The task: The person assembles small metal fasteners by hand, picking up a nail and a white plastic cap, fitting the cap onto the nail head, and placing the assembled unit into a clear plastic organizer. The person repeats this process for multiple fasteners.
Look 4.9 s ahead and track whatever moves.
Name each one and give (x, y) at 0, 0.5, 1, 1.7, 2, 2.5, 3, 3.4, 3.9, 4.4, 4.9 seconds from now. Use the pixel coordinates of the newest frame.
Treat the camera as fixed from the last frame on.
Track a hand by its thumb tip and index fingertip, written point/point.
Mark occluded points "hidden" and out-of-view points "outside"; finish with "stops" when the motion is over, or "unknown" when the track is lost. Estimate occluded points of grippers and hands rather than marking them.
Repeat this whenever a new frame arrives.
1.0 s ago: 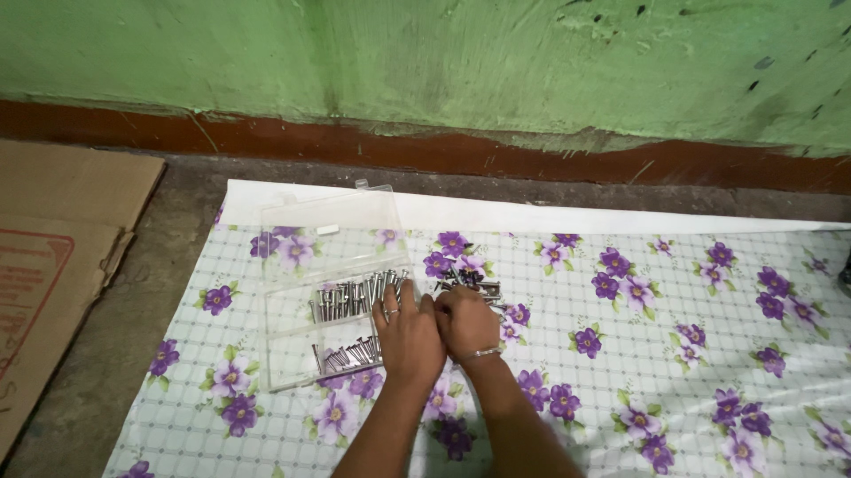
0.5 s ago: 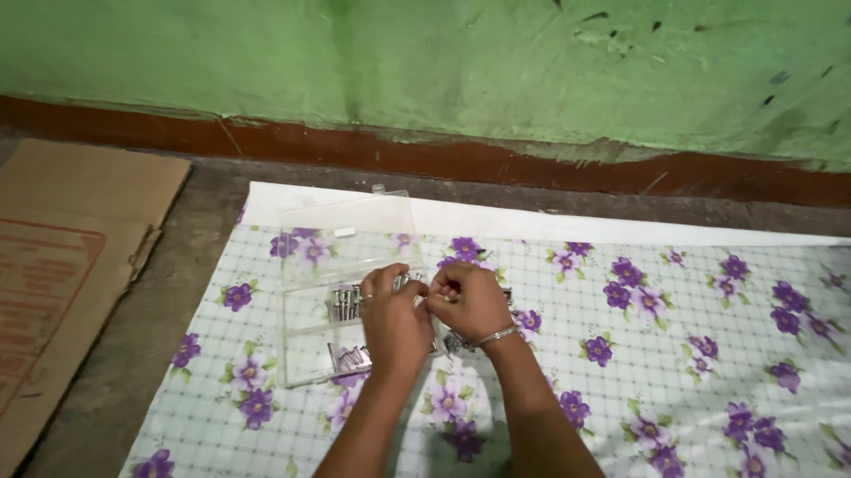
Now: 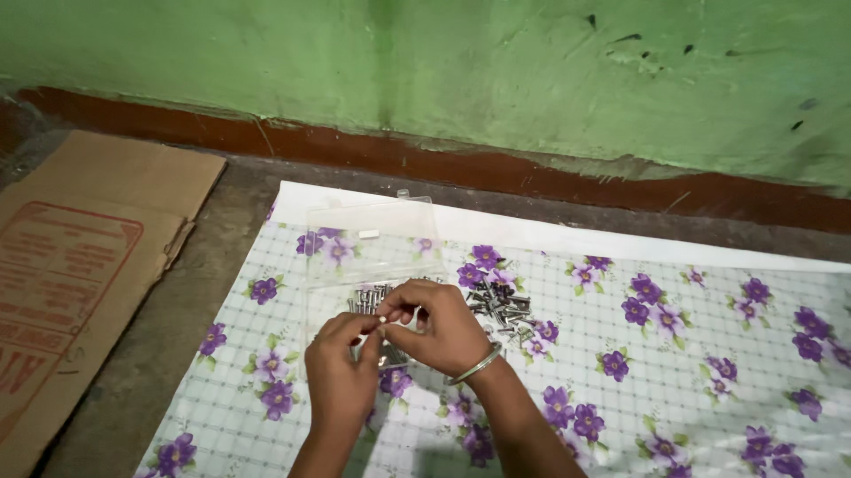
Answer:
small metal nail: (380, 323) (387, 308) (389, 305) stops
small white plastic cap: (383, 319) (391, 304) (393, 301) (392, 301) (401, 297) (403, 296) (398, 296) stops
left hand: (377, 330)/(376, 321) (385, 312)/(383, 302) (390, 312)/(388, 305) (385, 309)/(385, 299) (384, 306)/(387, 293) (387, 306)/(387, 290) (381, 306)/(383, 294) (384, 308)/(386, 299) stops
right hand: (388, 329)/(383, 316) (392, 311)/(392, 303) (394, 309)/(392, 302) (394, 303)/(396, 296) (407, 298)/(405, 287) (407, 298)/(402, 287) (401, 297)/(399, 286) (396, 301)/(397, 290) stops

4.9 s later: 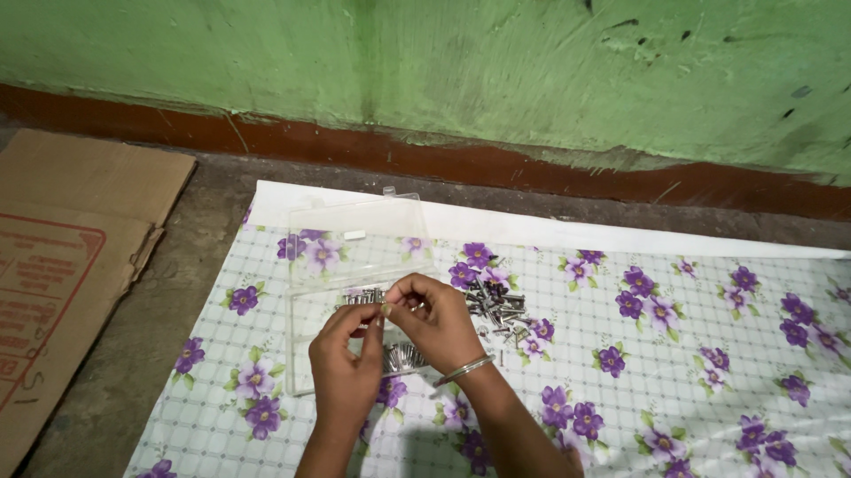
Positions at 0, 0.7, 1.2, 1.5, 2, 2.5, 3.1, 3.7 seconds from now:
small metal nail: (380, 308) (378, 307) (375, 310) (378, 308) (380, 363) (384, 362) hidden hidden
small white plastic cap: (384, 307) (384, 306) (378, 310) (382, 306) (382, 365) (387, 365) hidden hidden
left hand: (377, 319)/(380, 307) (370, 316)/(372, 305) (367, 316)/(368, 303) (367, 320)/(370, 306) (365, 356)/(372, 357) (372, 358)/(378, 348) (466, 333)/(470, 317) (469, 331)/(469, 320)
right hand: (386, 308)/(386, 303) (392, 307)/(391, 298) (385, 312)/(387, 307) (391, 317)/(383, 303) (379, 352)/(382, 348) (388, 352)/(382, 350) (481, 309)/(476, 308) (478, 314)/(479, 318)

